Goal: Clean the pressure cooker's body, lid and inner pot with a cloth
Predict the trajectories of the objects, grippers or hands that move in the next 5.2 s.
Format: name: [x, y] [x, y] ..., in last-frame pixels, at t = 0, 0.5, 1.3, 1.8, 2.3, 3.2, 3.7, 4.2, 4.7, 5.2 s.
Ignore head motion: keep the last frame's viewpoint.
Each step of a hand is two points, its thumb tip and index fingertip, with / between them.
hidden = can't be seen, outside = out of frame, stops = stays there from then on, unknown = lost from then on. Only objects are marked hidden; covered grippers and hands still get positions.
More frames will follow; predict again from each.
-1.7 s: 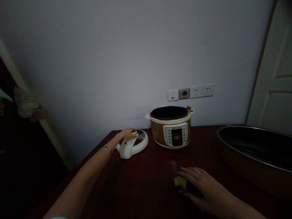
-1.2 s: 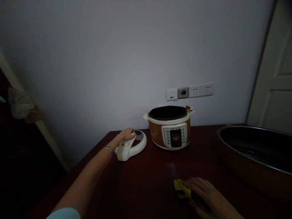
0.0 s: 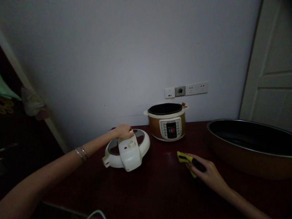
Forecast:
white pressure cooker lid: [128, 148] [148, 170] [164, 176] [166, 176] [165, 176] [165, 176] [167, 176] [176, 172] stops
yellow and black cloth: [189, 162] [198, 156] [198, 157] [199, 156] [201, 152] [174, 142] [177, 148] [186, 145] [190, 149] [180, 142]
left hand: [134, 133]/[129, 134] [157, 150]/[150, 148] [170, 154]/[163, 153] [172, 154]/[165, 154] unknown
right hand: [189, 165]/[185, 155] [197, 157]/[193, 149] [197, 157]/[192, 149] [198, 156]/[193, 148] [199, 150]/[196, 144] [169, 141]/[166, 137] [171, 142]/[170, 142] [181, 139]/[180, 141] [184, 142]/[183, 143] [176, 145]/[171, 140]

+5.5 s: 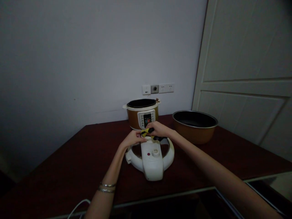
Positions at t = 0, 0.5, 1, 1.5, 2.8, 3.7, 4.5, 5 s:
yellow and black cloth: [150, 132] [156, 130] [163, 136] [154, 137] [152, 132] [152, 131] [146, 132] [156, 135]
left hand: [147, 140]/[146, 137] [147, 140]/[146, 135] [147, 141]/[146, 135] [147, 142]/[146, 136] [147, 142]/[146, 136] [147, 143]/[147, 140] [147, 142]/[144, 142] [148, 142]/[146, 142]
right hand: [147, 135]/[146, 134] [154, 133]/[149, 130] [167, 136]/[156, 134] [157, 139]/[148, 138] [157, 135]/[146, 131] [157, 133]/[144, 130] [148, 132]/[140, 133] [159, 135]/[148, 136]

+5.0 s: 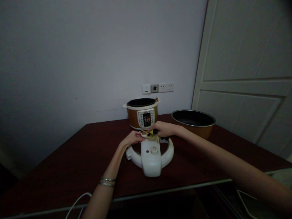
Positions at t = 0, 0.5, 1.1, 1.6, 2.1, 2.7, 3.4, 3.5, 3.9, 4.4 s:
yellow and black cloth: [155, 133] [159, 131] [164, 137] [161, 141] [155, 142] [161, 143] [163, 147] [168, 150] [160, 161] [147, 161]
left hand: [146, 139]/[145, 139] [148, 137]/[147, 132] stops
right hand: [158, 133]/[147, 134] [154, 129]/[149, 128] [161, 134]/[157, 132] [166, 143]/[156, 137] [158, 142]/[149, 142] [166, 143]/[155, 144] [171, 148]/[158, 149] [173, 151]/[160, 150] [167, 171]/[156, 157] [156, 170]/[145, 159]

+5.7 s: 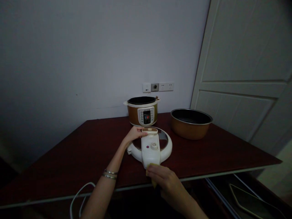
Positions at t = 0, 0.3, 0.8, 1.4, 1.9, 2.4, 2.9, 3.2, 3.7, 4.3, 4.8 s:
yellow and black cloth: [152, 174] [143, 154] [146, 159] [153, 165] [164, 150] [154, 140] [159, 142] [164, 146] [162, 138] [164, 144] [155, 138]
left hand: [148, 133]/[147, 131] [148, 134]/[147, 130] [149, 134]/[147, 131] [148, 134]/[146, 129] [148, 133]/[147, 130] [147, 134]/[147, 131] [149, 135]/[148, 131] [149, 135]/[147, 130] [149, 135]/[148, 131] [149, 135]/[149, 132] [141, 132]/[140, 125]
right hand: [162, 180]/[145, 172] [149, 159]/[140, 149] [153, 163]/[143, 152] [163, 178]/[148, 163] [167, 152]/[158, 142] [157, 141]/[146, 139] [163, 143]/[150, 139] [169, 149]/[155, 141] [167, 141]/[156, 134] [170, 148]/[157, 141] [157, 139]/[147, 137]

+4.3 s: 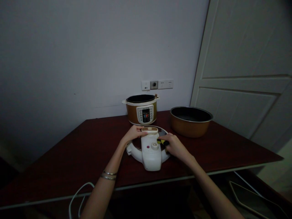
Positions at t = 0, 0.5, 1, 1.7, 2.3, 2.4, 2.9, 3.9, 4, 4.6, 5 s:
yellow and black cloth: [163, 142] [154, 137] [144, 140] [159, 123] [151, 126] [151, 126] [162, 131] [164, 145] [165, 147] [154, 138] [165, 147]
left hand: [148, 133]/[148, 130] [140, 131]/[139, 124] [148, 160]/[139, 142] [150, 157]/[144, 141] [151, 159]/[144, 140] [151, 159]/[144, 139] [152, 157]/[145, 139] stops
right hand: [169, 147]/[156, 140] [156, 138]/[146, 136] [147, 139]/[141, 139] [155, 123]/[151, 120] [147, 128]/[142, 127] [148, 128]/[144, 126] [155, 128]/[152, 127] [161, 141]/[158, 137] [161, 143]/[157, 139] [158, 141]/[148, 140] [166, 146]/[157, 142]

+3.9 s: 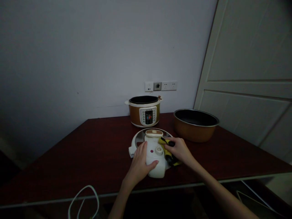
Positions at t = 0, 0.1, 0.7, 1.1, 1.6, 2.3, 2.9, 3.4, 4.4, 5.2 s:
white pressure cooker lid: [155, 150] [155, 150] [155, 150] [156, 150] [155, 150] [155, 150] [155, 149] [156, 150] [156, 149] [148, 148]
yellow and black cloth: [168, 150] [169, 151] [157, 142] [169, 151] [162, 153] [158, 151] [178, 151] [157, 154] [171, 170] [186, 153]
left hand: [155, 161]/[148, 143] [155, 161]/[148, 143] [154, 161]/[147, 142] [154, 160]/[148, 142] [154, 160]/[147, 143] [154, 160]/[147, 142] [154, 158]/[147, 141] [158, 129]/[157, 127] [162, 138]/[160, 134] [151, 132]/[147, 131]
right hand: [164, 145]/[161, 140] [165, 147]/[160, 142] [161, 144]/[151, 143] [170, 150]/[160, 145] [173, 157]/[155, 151] [168, 157]/[154, 153] [186, 156]/[172, 147] [167, 164]/[153, 156] [179, 177]/[163, 168] [184, 151]/[180, 144]

